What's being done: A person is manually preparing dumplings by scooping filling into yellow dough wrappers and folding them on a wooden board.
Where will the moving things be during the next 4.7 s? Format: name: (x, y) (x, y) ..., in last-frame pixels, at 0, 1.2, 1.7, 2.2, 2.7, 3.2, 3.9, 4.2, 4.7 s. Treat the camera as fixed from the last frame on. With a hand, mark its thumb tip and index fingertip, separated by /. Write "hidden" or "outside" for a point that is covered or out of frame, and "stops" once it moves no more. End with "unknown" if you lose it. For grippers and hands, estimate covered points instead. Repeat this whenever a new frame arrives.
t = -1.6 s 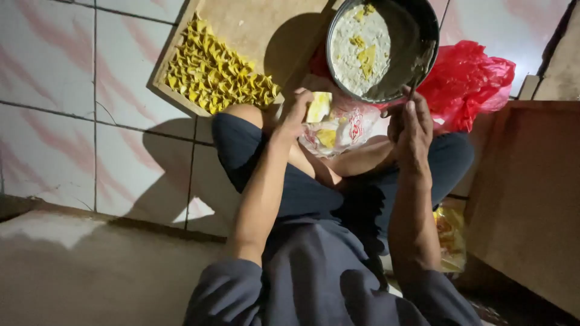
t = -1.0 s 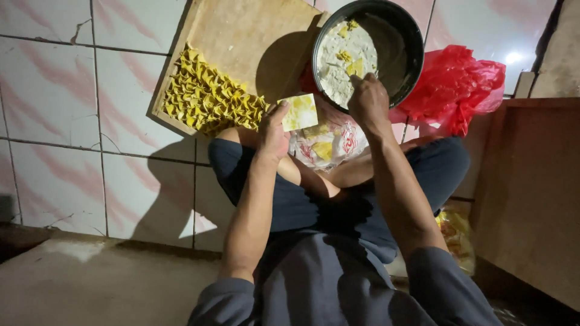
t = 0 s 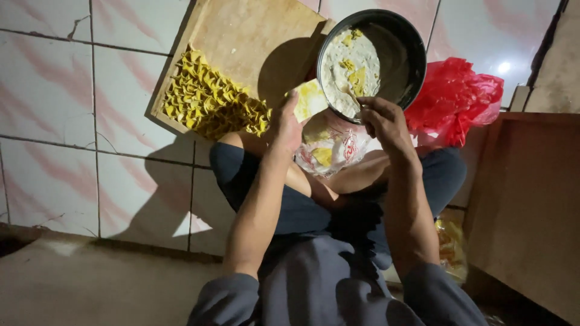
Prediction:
metal fork: (354, 99) (350, 95) (347, 98) (343, 111) (382, 113) (408, 112) (410, 131) (414, 129) (403, 123)
yellow dumpling wrapper: (309, 100) (295, 91) (293, 93) (323, 96) (317, 100) (351, 136) (363, 144) (361, 147) (353, 147)
left hand: (297, 89)/(303, 91) (279, 83)/(282, 80) (277, 85)/(283, 83) (305, 82)/(312, 78) (299, 89)/(309, 88) (350, 145)/(355, 133) (356, 150)/(355, 150) (358, 149)/(354, 149) (352, 147)/(352, 144)
right hand: (365, 111)/(357, 102) (352, 106)/(342, 100) (355, 108)/(347, 98) (351, 135)/(351, 121) (372, 135)/(379, 119) (370, 130)/(379, 118) (364, 148)/(373, 134) (360, 149)/(379, 125) (358, 147)/(378, 119)

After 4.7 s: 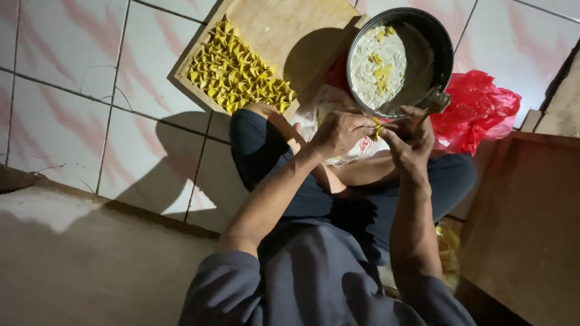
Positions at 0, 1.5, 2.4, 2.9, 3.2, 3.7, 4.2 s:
metal fork: (429, 111) (419, 87) (425, 95) (434, 104) (433, 106) (384, 113) (395, 102)
yellow dumpling wrapper: (376, 129) (290, 59) hidden hidden hidden hidden hidden
yellow dumpling wrapper: hidden (333, 112) (333, 112) (338, 114) (341, 115) (346, 118) (356, 128)
left hand: (375, 128)/(376, 126) (289, 57)/(293, 57) (290, 73)/(297, 73) (328, 107)/(327, 99) (323, 112)/(323, 109) (342, 125)/(341, 123) (344, 125)/(346, 119)
right hand: (380, 131)/(404, 106) (391, 111)/(408, 92) (398, 115)/(412, 100) (410, 124)/(424, 108) (410, 126)/(424, 108) (362, 128)/(372, 120) (368, 127)/(379, 115)

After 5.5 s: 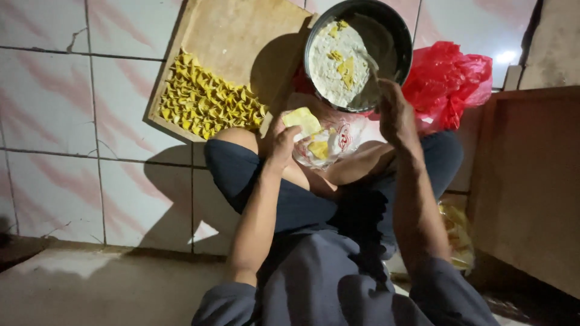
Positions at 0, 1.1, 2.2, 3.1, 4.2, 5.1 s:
metal fork: (374, 71) (368, 100) (358, 104) (367, 97) (373, 106) (407, 110)
yellow dumpling wrapper: (302, 122) (304, 109) (317, 89) (304, 83) (309, 86) (353, 128)
left hand: (305, 125)/(303, 113) (315, 111)/(314, 113) (305, 77)/(315, 76) (291, 77)/(298, 81) (291, 76)/(303, 80) (350, 129)/(349, 123)
right hand: (379, 103)/(376, 86) (384, 106)/(381, 109) (370, 126)/(369, 112) (382, 100)/(384, 101) (379, 120)/(379, 114) (373, 126)/(378, 117)

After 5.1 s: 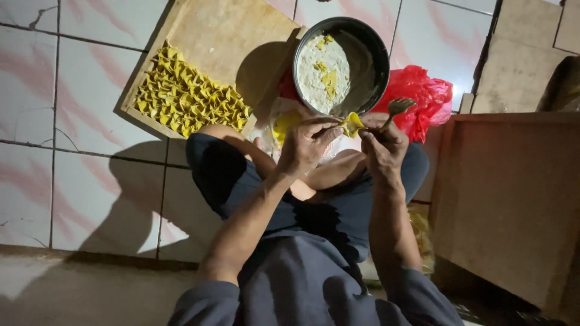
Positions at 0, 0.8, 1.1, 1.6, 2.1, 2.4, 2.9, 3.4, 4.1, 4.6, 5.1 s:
metal fork: (391, 117) (394, 119) (393, 117) (387, 112) (378, 106) (372, 105) (368, 88) (359, 88) (374, 102) (380, 107) (378, 107)
yellow dumpling wrapper: (352, 125) (347, 136) (344, 139) (337, 135) (338, 141) (333, 143) (288, 98) (258, 85) hidden hidden hidden
yellow dumpling wrapper: (287, 125) (287, 125) (287, 125) (287, 125) (287, 125) (287, 125) (287, 125) (287, 125) (287, 125) (287, 125) (305, 132)
left hand: (343, 129)/(342, 124) (345, 139)/(344, 136) (343, 138)/(341, 137) (334, 137)/(337, 133) (333, 141)/(342, 141) (328, 144)/(333, 140) (286, 104)/(285, 107) (251, 87)/(257, 82) (251, 99)/(251, 95) (292, 131)/(292, 130) (291, 129)/(286, 129)
right hand: (360, 131)/(365, 123) (352, 137)/(368, 114) (351, 138)/(369, 116) (348, 137)/(365, 113) (345, 134)/(362, 105) (339, 136)/(353, 108) (349, 113)/(355, 103) (349, 106)/(350, 99) (361, 118)/(364, 107) (367, 124)/(368, 115) (368, 122)/(367, 110)

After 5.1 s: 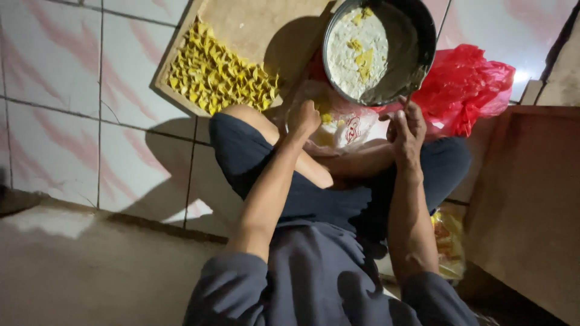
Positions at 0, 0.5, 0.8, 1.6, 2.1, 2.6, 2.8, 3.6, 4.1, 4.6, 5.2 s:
metal fork: (412, 93) (393, 75) (383, 87) (376, 83) (368, 92) (372, 103) (383, 101) (420, 88) (404, 111) (420, 115) (401, 98)
yellow dumpling wrapper: (325, 118) (321, 79) (321, 64) (312, 42) (351, 60) (341, 74) (331, 68) (352, 107) (353, 130) (339, 141) (334, 138)
left hand: (315, 113)/(310, 112) (303, 78)/(314, 75) (310, 77)/(312, 78) (299, 62)/(303, 68) (330, 61)/(341, 62) (329, 67)/(336, 70) (314, 65)/(325, 71) (352, 123)/(354, 106) (358, 123)/(358, 124) (357, 131)/(354, 130) (349, 128)/(348, 125)
right hand: (400, 110)/(400, 96) (405, 98)/(399, 86) (396, 99)/(397, 95) (388, 86)/(381, 87) (371, 113)/(376, 97) (387, 122)/(381, 108) (395, 116)/(391, 110) (383, 111)/(395, 101) (371, 124)/(380, 120) (365, 132)/(383, 114) (360, 126)/(379, 98)

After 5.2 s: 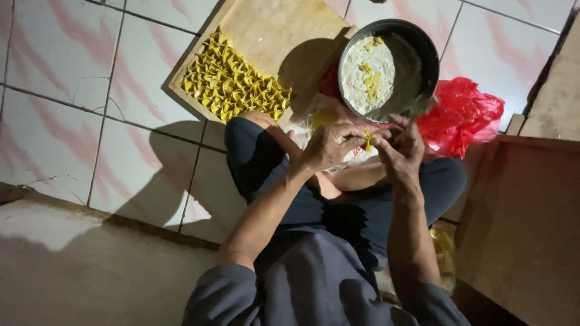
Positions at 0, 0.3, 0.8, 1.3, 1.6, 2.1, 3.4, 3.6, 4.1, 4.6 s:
metal fork: (413, 117) (407, 114) (415, 102) (416, 109) (413, 111) (419, 111) (368, 120) (375, 117) (389, 117) (396, 113)
yellow dumpling wrapper: (369, 142) (367, 138) (326, 88) (288, 75) hidden hidden hidden hidden hidden hidden
yellow dumpling wrapper: hidden hidden (323, 121) (323, 121) (323, 121) (323, 121) (341, 131) (345, 139) (319, 123) (317, 118)
yellow dumpling wrapper: hidden hidden hidden hidden hidden hidden hidden hidden (359, 143) (339, 126)
left hand: (365, 140)/(364, 137) (365, 139)/(374, 127) (325, 91)/(321, 98) (279, 79)/(286, 75) (284, 84)/(283, 82) (311, 95)/(310, 92) (339, 138)/(340, 138) (343, 140)/(342, 138) (306, 116)/(314, 113) (308, 99)/(314, 108)
right hand: (373, 141)/(393, 116) (375, 135)/(392, 114) (388, 125)/(398, 114) (394, 128)/(400, 120) (394, 129)/(400, 117) (400, 130)/(405, 119) (348, 140)/(358, 130) (354, 140)/(363, 130) (364, 140)/(372, 130) (403, 120)/(396, 111)

